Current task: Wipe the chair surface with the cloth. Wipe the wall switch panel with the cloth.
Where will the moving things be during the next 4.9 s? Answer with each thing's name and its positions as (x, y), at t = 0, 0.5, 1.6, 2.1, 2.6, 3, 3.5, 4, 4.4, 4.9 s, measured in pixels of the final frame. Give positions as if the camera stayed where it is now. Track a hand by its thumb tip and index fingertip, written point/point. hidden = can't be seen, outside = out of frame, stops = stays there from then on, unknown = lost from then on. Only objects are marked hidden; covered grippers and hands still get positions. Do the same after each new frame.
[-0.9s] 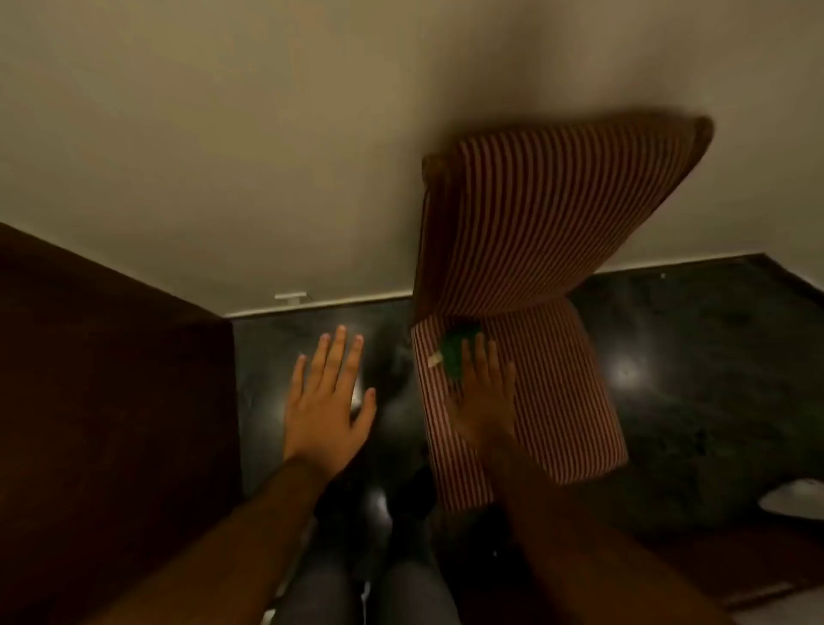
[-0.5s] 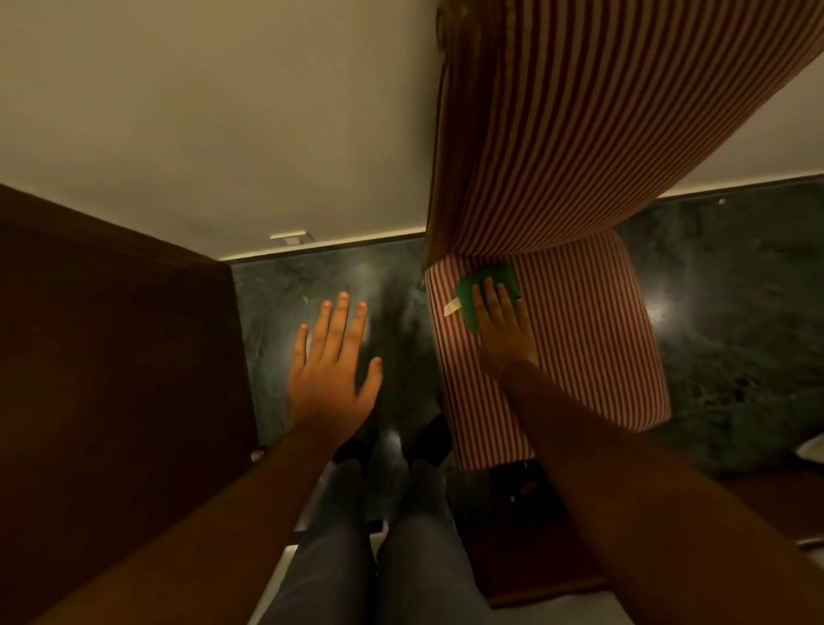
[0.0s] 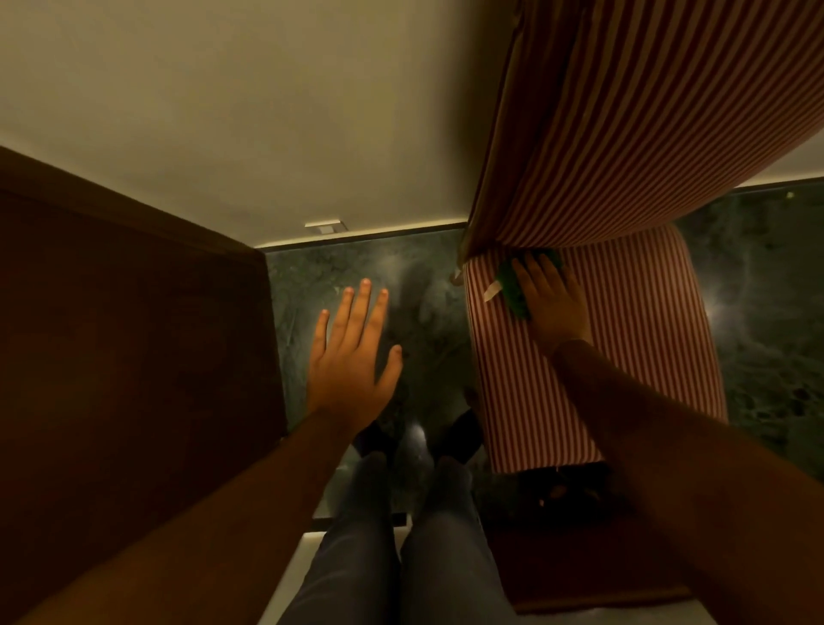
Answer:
folded green cloth with tag: (529, 282) (484, 288) hidden hidden hidden hidden hidden hidden hidden hidden
left hand: (393, 344)/(374, 290) (307, 313)/(262, 231) unknown
right hand: (528, 299)/(524, 255) (502, 318)/(497, 252) unknown

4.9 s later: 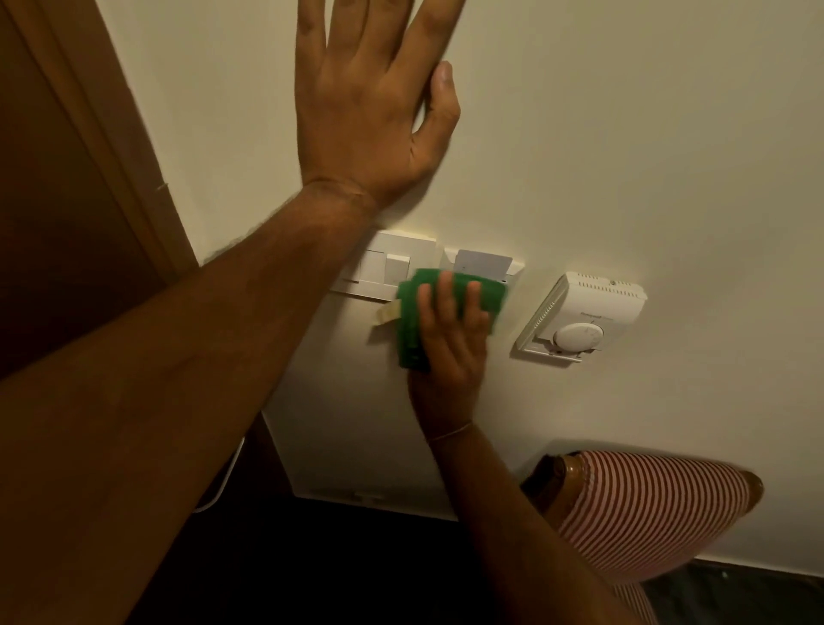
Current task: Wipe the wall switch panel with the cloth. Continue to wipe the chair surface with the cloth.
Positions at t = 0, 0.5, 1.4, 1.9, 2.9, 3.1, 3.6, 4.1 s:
folded green cloth with tag: (447, 314) (472, 315) (457, 327) (428, 324) (520, 422) (566, 498) outside outside
left hand: (425, 55)/outside (423, 61)/outside (425, 100)/(404, 11) (421, 97)/(403, 7) (422, 232)/(381, 133) (476, 449)/(456, 374) (556, 605)/(547, 534) outside/(519, 575)
right hand: (419, 316)/(444, 284) (438, 313)/(475, 286) (432, 328)/(464, 297) (398, 329)/(423, 291) (500, 435)/(522, 384) (555, 523)/(563, 459) outside/(627, 602) outside/(570, 604)

